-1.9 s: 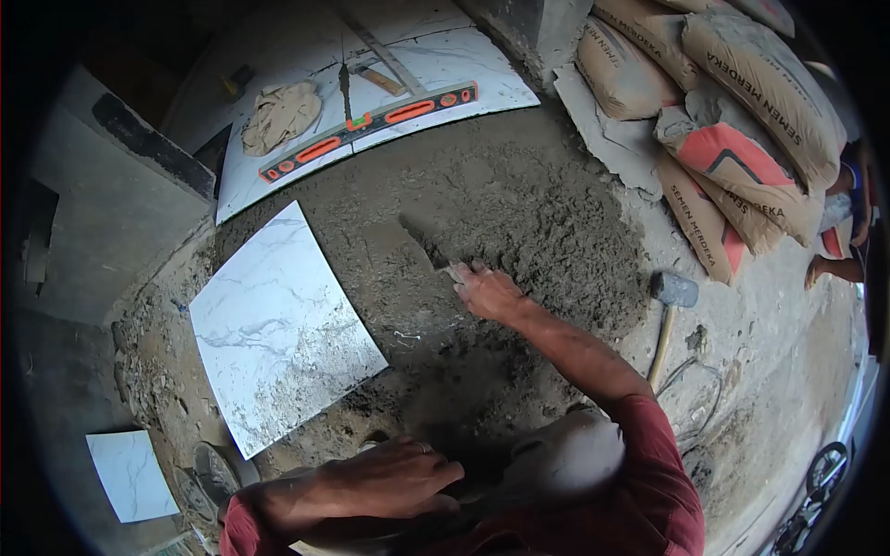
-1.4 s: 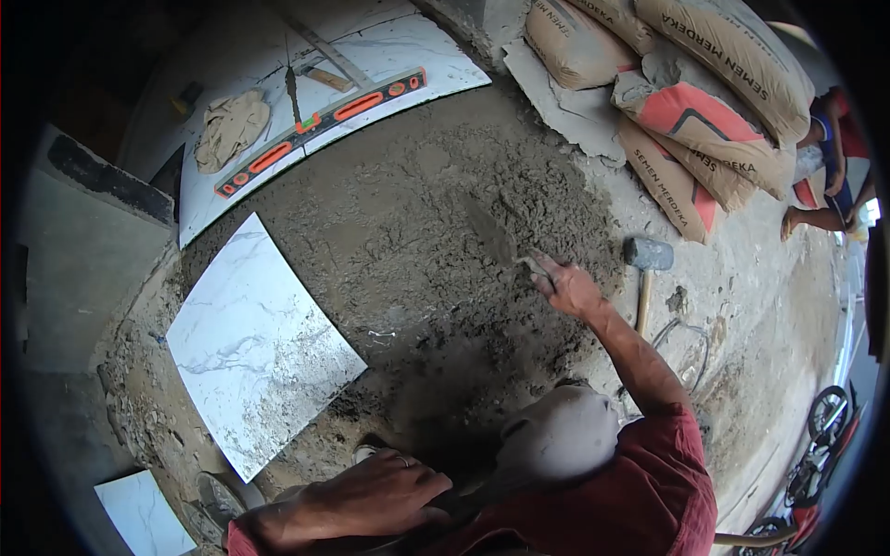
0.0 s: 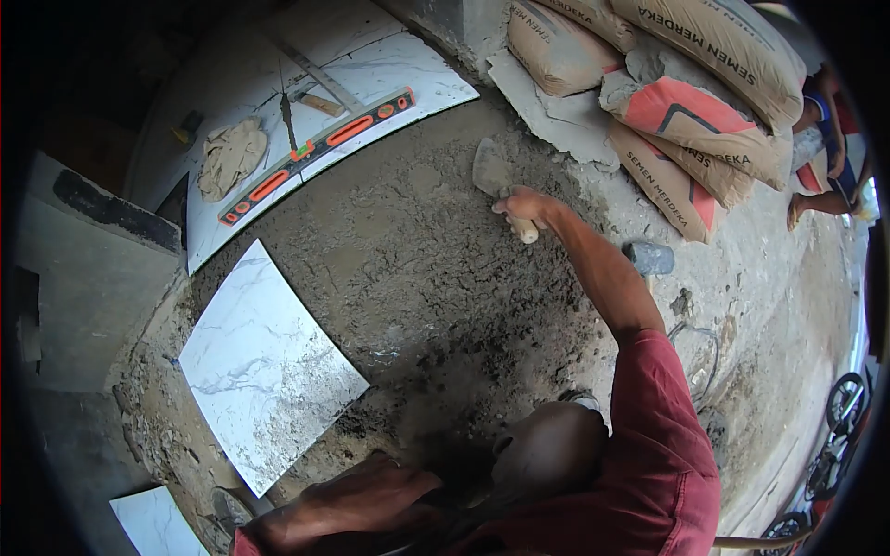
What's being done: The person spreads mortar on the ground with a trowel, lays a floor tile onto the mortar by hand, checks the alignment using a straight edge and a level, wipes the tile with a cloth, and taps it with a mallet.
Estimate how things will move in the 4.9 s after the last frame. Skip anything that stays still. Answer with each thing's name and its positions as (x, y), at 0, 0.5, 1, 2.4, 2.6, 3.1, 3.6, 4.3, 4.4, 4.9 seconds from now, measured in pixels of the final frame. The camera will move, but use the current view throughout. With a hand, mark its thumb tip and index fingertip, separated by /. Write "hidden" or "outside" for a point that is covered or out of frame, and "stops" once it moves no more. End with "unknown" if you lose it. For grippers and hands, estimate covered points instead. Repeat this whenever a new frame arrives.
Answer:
steel trowel with wooden handle: (495, 178) (507, 159) (547, 192) (573, 195) (514, 147) (455, 172) (484, 167) (536, 209) (547, 216) (378, 285)
left hand: (428, 512)/(433, 483) (437, 507)/(436, 473) (418, 519)/(422, 499) (532, 412)/(495, 374) (547, 386)/(518, 349) (498, 443)/(464, 416) (502, 461)/(474, 428) (531, 434)/(527, 408) (530, 440)/(528, 415) (522, 466)/(524, 439)
right hand: (494, 208)/(502, 211) (523, 178)/(531, 179) (574, 215)/(584, 212) (605, 210)/(601, 204) (550, 167)/(554, 176) (459, 198)/(468, 206) (502, 194)/(504, 184) (558, 242)/(567, 243) (568, 255)/(574, 246) (398, 308)/(411, 289)

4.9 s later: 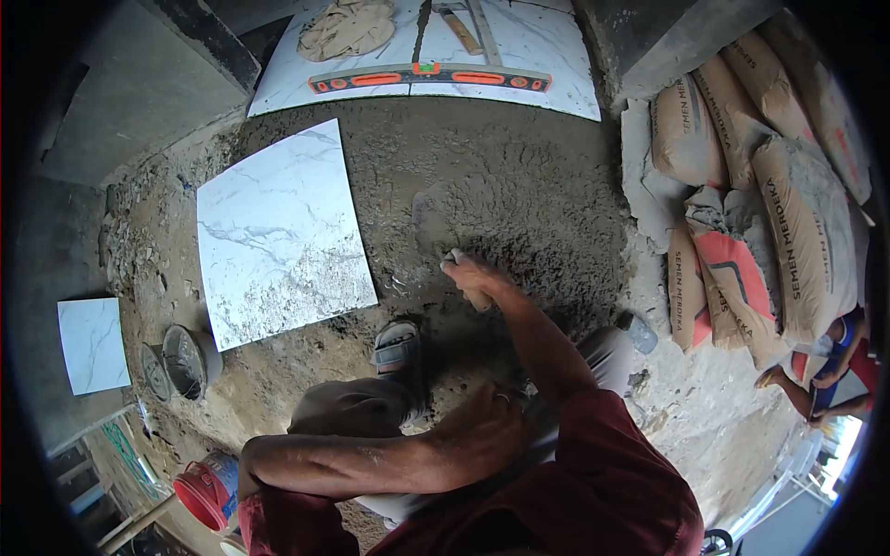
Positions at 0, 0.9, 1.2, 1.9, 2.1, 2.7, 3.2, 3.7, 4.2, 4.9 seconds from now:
steel trowel with wooden handle: (437, 232) (578, 270) (555, 271) (410, 267) (424, 220) (439, 215) (596, 250) (529, 171) (581, 222) (582, 248)
left hand: (502, 441)/(509, 424) (516, 436)/(525, 416) (505, 442)/(510, 423) (514, 450)/(517, 430) (522, 459)/(521, 440) (480, 421)/(490, 390) (483, 357)/(488, 337) (501, 333)/(506, 323) (485, 315)/(489, 304) (491, 311)/(491, 298)
right hand: (444, 263)/(458, 249) (578, 309)/(587, 306) (543, 308)/(543, 300) (431, 296)/(436, 280) (457, 232)/(458, 215) (462, 239)/(460, 218) (609, 298)/(606, 283) (538, 207)/(544, 211) (574, 242)/(575, 248) (560, 268)/(561, 269)

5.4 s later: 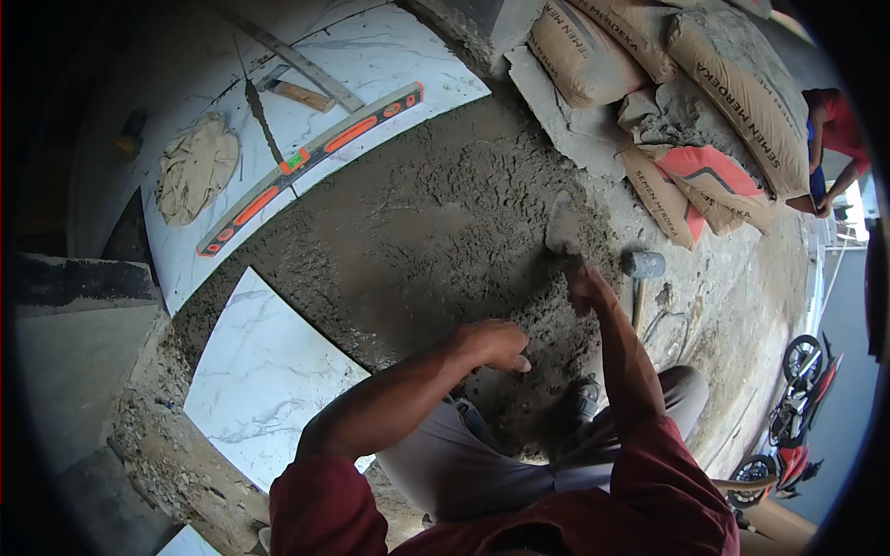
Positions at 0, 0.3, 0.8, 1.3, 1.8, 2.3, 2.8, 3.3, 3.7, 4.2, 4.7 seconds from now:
steel trowel with wooden handle: (563, 234) (596, 314) (609, 316) (602, 320) stops
large white marble-pattern tile with mortar specks: (267, 373) (267, 373) (267, 373) (267, 373) (267, 373) (267, 373) (297, 413) (302, 407) (297, 411) (312, 423) (437, 296)
left hand: (526, 367)/(511, 350) (538, 368)/(523, 353) (579, 390)/(563, 376) (544, 453)/(544, 444) outside outside (282, 519)/(288, 520) (282, 506)/(291, 504) (268, 512)/(290, 514) (274, 547)/(286, 538) (348, 445)/(368, 441)
right hand: (561, 273)/(559, 270) (583, 332)/(575, 342) (596, 332)/(608, 323) (579, 494)/(541, 461) (521, 554)/outside outside (384, 415)/(403, 396) (384, 397)/(405, 383) (344, 383)/(373, 389) (443, 413)/(454, 418) (605, 277)/(597, 313)

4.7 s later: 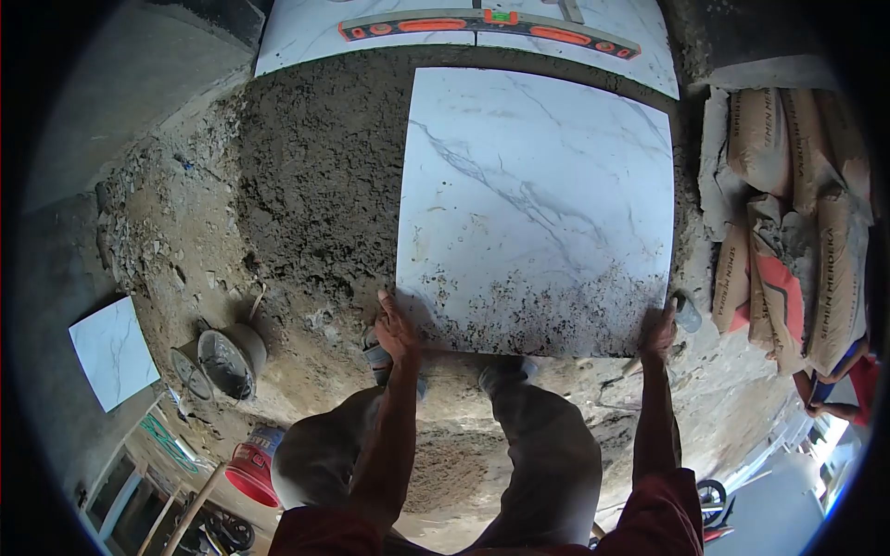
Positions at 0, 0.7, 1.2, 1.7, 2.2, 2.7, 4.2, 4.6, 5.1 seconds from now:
large white marble-pattern tile with mortar specks: (542, 211) (571, 177) (575, 176) (577, 173) (576, 171) (577, 168) (578, 160) (574, 160) (580, 168)
left hand: (385, 290)/(396, 297) (449, 254)/(453, 256) (457, 240)/(463, 238) (469, 228)/(466, 227) (472, 233)/(464, 227) (475, 238)/(465, 228) (479, 277)/(481, 238) (481, 276)/(477, 236) (466, 274)/(474, 238)
right hand: (675, 300)/(649, 321) (678, 261)/(665, 277) (683, 252)/(665, 270) (682, 241)/(670, 260) (681, 244)/(674, 251) (677, 242)/(678, 240) (677, 168)/(682, 172) (674, 172)/(679, 175) (641, 286)/(657, 276)

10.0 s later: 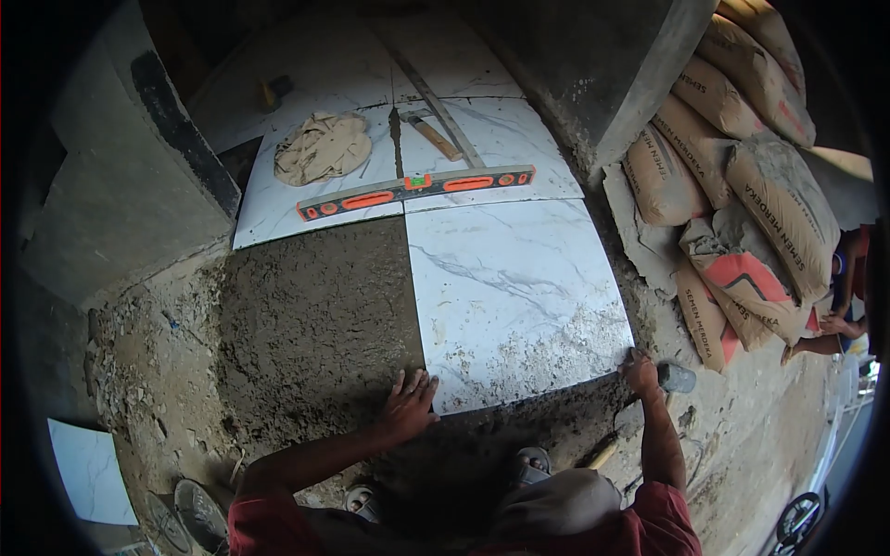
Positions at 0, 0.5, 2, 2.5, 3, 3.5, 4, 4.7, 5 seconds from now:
right hand: (621, 366)/(631, 355) (618, 363)/(630, 352) (418, 339)/(414, 314) (417, 336)/(414, 307) (518, 328)/(522, 304) (632, 339)/(634, 340) stops

